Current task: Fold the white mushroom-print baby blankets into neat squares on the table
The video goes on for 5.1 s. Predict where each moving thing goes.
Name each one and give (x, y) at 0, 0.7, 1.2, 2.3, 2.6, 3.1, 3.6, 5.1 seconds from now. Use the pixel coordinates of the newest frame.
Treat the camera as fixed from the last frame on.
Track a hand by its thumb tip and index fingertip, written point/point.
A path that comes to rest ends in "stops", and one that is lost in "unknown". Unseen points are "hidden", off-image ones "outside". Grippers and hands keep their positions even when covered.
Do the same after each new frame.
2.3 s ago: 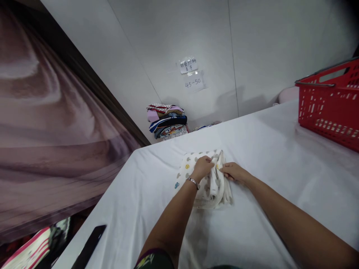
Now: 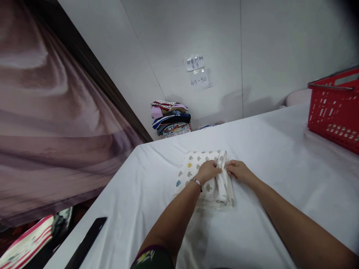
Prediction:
white mushroom-print baby blanket: (206, 182) (206, 183) (205, 179) (202, 175) (202, 175) (202, 173) (202, 175) (204, 176)
left hand: (220, 171)/(217, 171) (220, 163)/(217, 168) (199, 178)/(198, 173) (224, 178)/(217, 181) (220, 181)/(217, 184) (215, 180)/(214, 179) (221, 184)/(219, 178) (184, 188)/(182, 181)
right hand: (226, 167)/(226, 168) (221, 171)/(231, 176) (226, 185)/(229, 187) (225, 209)/(229, 211) (223, 214)/(227, 215) (226, 175)/(227, 179) (222, 170)/(223, 172) (211, 210)/(201, 195)

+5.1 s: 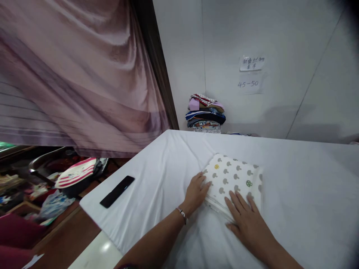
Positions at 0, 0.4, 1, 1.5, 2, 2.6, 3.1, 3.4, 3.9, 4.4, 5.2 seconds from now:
white mushroom-print baby blanket: (233, 182) (240, 195) (242, 198) (240, 197) (239, 197) (232, 192) (231, 195) (231, 194) (231, 192) stops
left hand: (208, 184)/(207, 177) (216, 209)/(210, 195) (230, 182)/(221, 169) (221, 174)/(212, 164) (220, 176)/(212, 166) (212, 204)/(214, 201) (209, 202)/(213, 206) (210, 209)/(212, 206) (209, 203)/(209, 206) (209, 211)/(208, 212) (208, 211)/(207, 211)
right hand: (231, 219)/(224, 199) (266, 243)/(248, 223) (246, 178)/(250, 169) (246, 177)/(249, 168) (263, 204)/(270, 190) (244, 224)/(239, 217) (246, 224)/(241, 222) (242, 226)/(238, 221) (246, 226)/(239, 220) (242, 232)/(238, 225) (241, 232)/(237, 224)

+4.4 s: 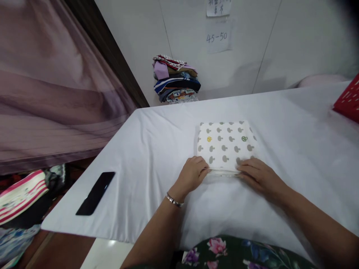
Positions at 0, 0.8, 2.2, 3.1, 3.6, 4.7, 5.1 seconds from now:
left hand: (210, 170)/(209, 172) (208, 171)/(208, 171) (203, 177)/(198, 172) (198, 175)/(197, 174) (197, 177)/(204, 175) (210, 169)/(211, 171) (210, 174)/(211, 177)
right hand: (241, 175)/(237, 171) (241, 175)/(236, 170) (243, 174)/(237, 170) (242, 176)/(235, 172) (242, 176)/(233, 173) (228, 172)/(226, 175) (233, 175)/(230, 178)

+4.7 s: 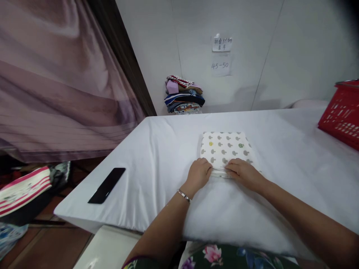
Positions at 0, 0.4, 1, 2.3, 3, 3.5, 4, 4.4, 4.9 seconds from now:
white mushroom-print baby blanket: (226, 152) (227, 152) (227, 151) (228, 153) (224, 153) (227, 155) (210, 147) (209, 147) (225, 146)
left hand: (212, 168)/(212, 170) (212, 171)/(213, 174) (212, 174)/(213, 175) (212, 165)/(211, 171) (219, 163)/(216, 153) (206, 153)/(196, 147) (195, 140)/(190, 131) (194, 141)/(192, 138) (211, 135)/(213, 127)
right hand: (228, 170)/(225, 174) (232, 173)/(229, 176) (232, 175)/(226, 176) (261, 173)/(257, 169) (230, 159)/(230, 149) (243, 151)/(244, 144) (232, 161)/(229, 151) (239, 136)/(237, 134) (249, 147)/(249, 142)

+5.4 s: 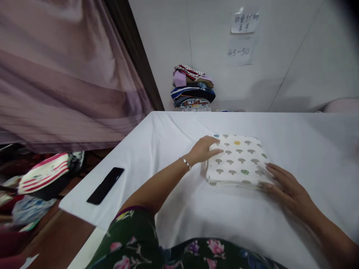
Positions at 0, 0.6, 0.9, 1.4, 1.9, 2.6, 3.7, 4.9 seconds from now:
white mushroom-print baby blanket: (237, 158) (238, 161) (238, 160) (234, 164) (238, 166) stops
left hand: (222, 152)/(222, 142) (216, 190)/(220, 170) (211, 182)/(219, 171) (205, 180)/(198, 162) (203, 181)/(200, 164) (204, 174)/(202, 171) (202, 177)/(204, 179) (208, 161)/(203, 165)
right hand: (269, 184)/(266, 168) (272, 194)/(264, 174) (273, 192)/(262, 175) (257, 198)/(248, 182) (214, 177)/(208, 174) (216, 172)/(212, 169) (215, 177)/(207, 173) (265, 170)/(264, 162)

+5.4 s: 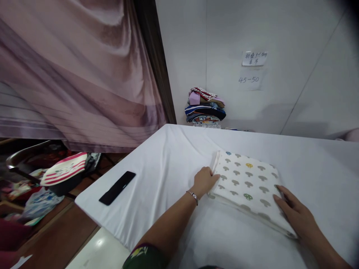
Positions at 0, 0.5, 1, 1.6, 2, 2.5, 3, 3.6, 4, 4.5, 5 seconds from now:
left hand: (217, 176)/(212, 177) (213, 175)/(210, 178) (218, 174)/(212, 175) (221, 160)/(218, 162) (219, 158)/(216, 160) (217, 152)/(216, 155) (216, 151)/(215, 154) (221, 158)/(216, 162) (217, 160)/(215, 163) (216, 161)/(214, 165) (217, 168)/(212, 169)

